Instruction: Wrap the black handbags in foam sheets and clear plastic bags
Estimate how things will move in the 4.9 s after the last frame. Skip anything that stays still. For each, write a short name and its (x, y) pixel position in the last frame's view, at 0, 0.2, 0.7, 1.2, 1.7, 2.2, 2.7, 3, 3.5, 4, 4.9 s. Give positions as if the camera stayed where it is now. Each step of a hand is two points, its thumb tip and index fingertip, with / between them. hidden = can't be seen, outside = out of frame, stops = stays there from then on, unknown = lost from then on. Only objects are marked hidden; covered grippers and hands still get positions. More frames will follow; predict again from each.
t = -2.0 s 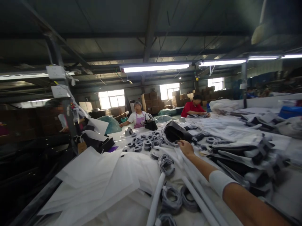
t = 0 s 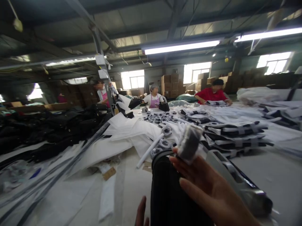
black handbag with wrapped handle: (177, 191) (174, 183) (170, 175) (172, 180) (168, 181) stops
clear plastic strap sleeve: hidden hidden hidden hidden hidden hidden hidden (103, 196) (130, 206) outside outside

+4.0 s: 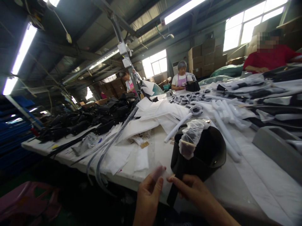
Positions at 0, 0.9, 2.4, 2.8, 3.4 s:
clear plastic strap sleeve: (157, 174) (160, 215) (176, 172) (179, 164) (189, 169)
left hand: (163, 177)/(164, 170) (168, 200)/(168, 204) (183, 151)/(185, 153) (175, 158)/(177, 163) (186, 164)/(188, 169)
right hand: (170, 176)/(178, 195) (176, 171)/(170, 173) (183, 162)/(177, 166) unknown

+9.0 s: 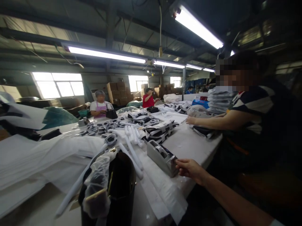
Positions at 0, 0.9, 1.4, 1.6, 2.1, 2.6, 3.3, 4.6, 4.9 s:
black handbag with wrapped handle: hidden (105, 210) (105, 202) (104, 201) (105, 202) (106, 199) (105, 202) (100, 203) (99, 204)
piece of clear tape: (174, 159) (172, 179) outside outside outside outside hidden hidden hidden
right hand: (175, 161)/(176, 163) (172, 177)/(173, 177) outside outside outside outside outside unknown

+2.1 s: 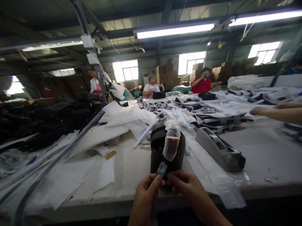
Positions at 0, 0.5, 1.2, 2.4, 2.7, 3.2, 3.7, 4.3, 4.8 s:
black handbag with wrapped handle: (168, 153) (169, 151) (167, 153) (172, 149) (173, 148) (160, 158) (161, 155) (168, 154) (165, 154)
clear plastic strap sleeve: hidden hidden hidden hidden hidden hidden hidden (105, 173) (126, 173)
left hand: (159, 174)/(161, 183) (160, 174)/(161, 182) (162, 178)/(164, 191) (159, 180)/(164, 179) (138, 169)/(130, 157) (150, 180)/(146, 172) (147, 186)/(148, 185) (100, 166)/(97, 166) (128, 173)/(121, 164)
right hand: (168, 173)/(166, 178) (170, 176)/(168, 178) (161, 173)/(165, 185) unknown

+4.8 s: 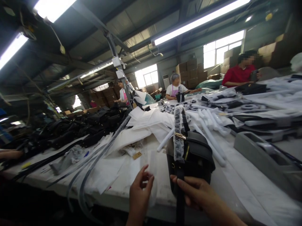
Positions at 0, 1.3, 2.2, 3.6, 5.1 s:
clear plastic strap sleeve: (150, 176) (159, 213) outside (177, 185) (175, 181)
left hand: (152, 175)/(146, 166) (165, 201)/(160, 203) (158, 217)/(155, 218) (174, 169)/(177, 171) (174, 197)/(183, 190)
right hand: (176, 179)/(171, 185) (181, 177)/(175, 177) (177, 170)/(174, 167) (179, 171)/(179, 175) (175, 168)/(181, 185)

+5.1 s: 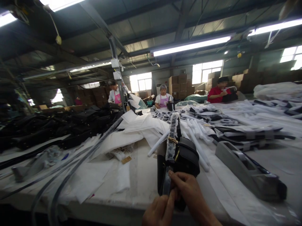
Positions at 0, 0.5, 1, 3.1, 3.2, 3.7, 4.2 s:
clear plastic strap sleeve: (167, 185) (165, 199) (162, 209) hidden (170, 182) (167, 191) (171, 187)
piece of clear tape: hidden hidden hidden (254, 190) (233, 191) (170, 179) (175, 187)
left hand: (166, 201)/(174, 193) outside/(157, 210) (148, 209)/(148, 204) unknown
right hand: (168, 171)/(172, 188) (171, 170)/(173, 186) (170, 171)/(172, 187) (252, 187)/(253, 194) (236, 188)/(236, 197) (169, 175)/(175, 190) (176, 184)/(175, 195)

